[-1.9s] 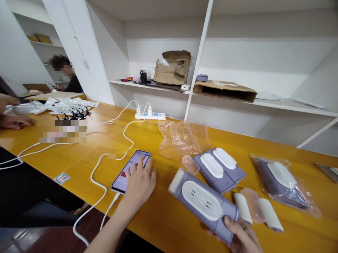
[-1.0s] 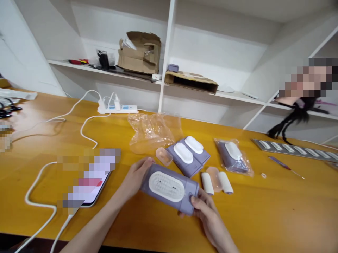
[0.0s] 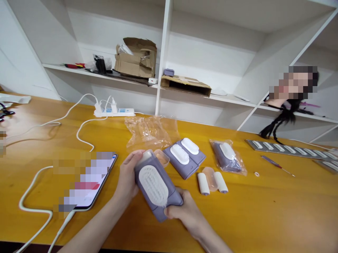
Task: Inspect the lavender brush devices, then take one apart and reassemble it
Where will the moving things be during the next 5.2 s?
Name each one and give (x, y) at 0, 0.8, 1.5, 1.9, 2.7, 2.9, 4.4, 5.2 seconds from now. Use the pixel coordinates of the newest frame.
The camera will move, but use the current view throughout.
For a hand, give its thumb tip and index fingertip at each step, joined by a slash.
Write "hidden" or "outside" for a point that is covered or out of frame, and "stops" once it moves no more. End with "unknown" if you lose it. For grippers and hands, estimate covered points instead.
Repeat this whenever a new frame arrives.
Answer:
lavender brush device with white oval brush: (156, 186) (156, 180) (157, 174) (154, 176) (152, 175) (152, 175) (156, 175) (155, 176)
left hand: (143, 151)/(146, 153) (147, 151)/(159, 156) (142, 147)/(152, 149) (140, 149)/(150, 153) (139, 148)/(150, 152) (139, 149)/(151, 152) (146, 152)/(153, 154) (141, 152)/(154, 153)
right hand: (167, 212)/(168, 205) (162, 206)/(162, 204) (164, 196)/(167, 192) (159, 202)/(161, 193) (158, 198)/(159, 193) (160, 199)/(160, 194) (163, 194)/(163, 186) (163, 197)/(168, 195)

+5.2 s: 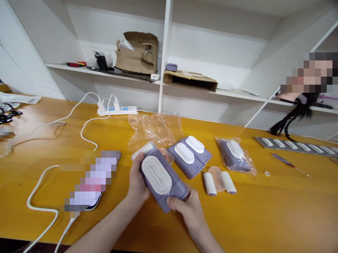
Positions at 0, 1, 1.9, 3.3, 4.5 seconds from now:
right hand: (168, 199)/(173, 197) (169, 201)/(170, 182) (169, 201)/(167, 185) stops

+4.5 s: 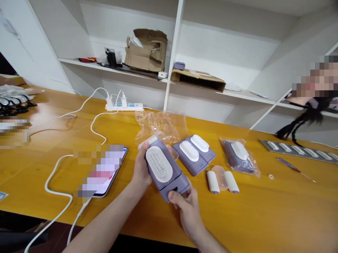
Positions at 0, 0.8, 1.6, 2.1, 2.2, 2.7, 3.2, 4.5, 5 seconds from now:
left hand: (148, 141)/(160, 146) (157, 145)/(162, 147) (150, 152)/(152, 149) (153, 151)/(153, 144) (154, 151)/(154, 145) (155, 151)/(154, 151) (153, 145)/(153, 147) (145, 141)/(147, 147) (146, 139)/(149, 147)
right hand: (168, 192)/(172, 182) (177, 187)/(178, 177) (162, 195)/(168, 166) (161, 195)/(167, 174) (161, 194)/(167, 175) (161, 192)/(168, 176) (166, 188)/(176, 172) (165, 191)/(171, 195) (163, 198)/(170, 197)

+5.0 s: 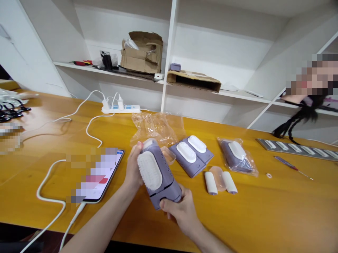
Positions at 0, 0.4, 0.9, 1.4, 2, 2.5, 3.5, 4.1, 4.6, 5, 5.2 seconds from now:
lavender brush device with white oval brush: (158, 174) (160, 172) (160, 167) (160, 167) (158, 163) (158, 162) (159, 167) stops
right hand: (160, 201)/(166, 200) (163, 193)/(168, 195) (161, 192)/(166, 193) (162, 190)/(166, 194) (158, 191)/(168, 176) (159, 190)/(169, 181) (159, 198)/(163, 191) (160, 201)/(164, 192) (160, 200)/(163, 192) (160, 195)/(164, 189) (159, 199)/(163, 192)

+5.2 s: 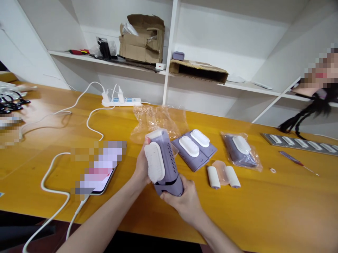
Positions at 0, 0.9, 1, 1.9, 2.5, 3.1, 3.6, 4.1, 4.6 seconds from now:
lavender brush device with white oval brush: (163, 163) (163, 165) (163, 164) (157, 163) (156, 161) (155, 165) (162, 174) (173, 161) (175, 160)
left hand: (148, 137)/(163, 144) (149, 137)/(163, 146) (148, 138)/(163, 146) (138, 138)/(155, 148) (135, 139)/(147, 127) (132, 142)/(146, 131) (140, 139)/(158, 129) (133, 151)/(132, 138) (136, 143)/(124, 122)
right hand: (162, 193)/(166, 185) (162, 196)/(168, 188) (163, 195)/(169, 188) (167, 199)/(163, 168) (169, 195)/(176, 156) (177, 185)/(171, 162) (175, 194)/(167, 177) (183, 177)/(180, 167) (186, 177)/(182, 164)

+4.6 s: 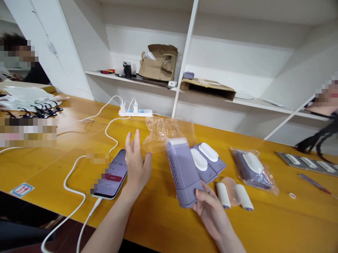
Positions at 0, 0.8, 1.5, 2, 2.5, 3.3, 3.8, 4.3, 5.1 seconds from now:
lavender brush device with white oval brush: (184, 172) (175, 178) (172, 176) (179, 175) (185, 170) (182, 174) (178, 174) (179, 174) (176, 172)
left hand: (149, 152)/(141, 133) (174, 162)/(170, 160) (173, 160)/(169, 157) (166, 152)/(175, 151) (151, 150)/(165, 147) (173, 145)/(174, 146) unknown
right hand: (194, 190)/(191, 177) (179, 206)/(179, 187) (177, 208)/(187, 172) (181, 208)/(193, 187) (210, 187)/(200, 183) (183, 204)/(180, 196) (175, 204)/(176, 198) (179, 204)/(186, 205) (179, 198)/(184, 198)

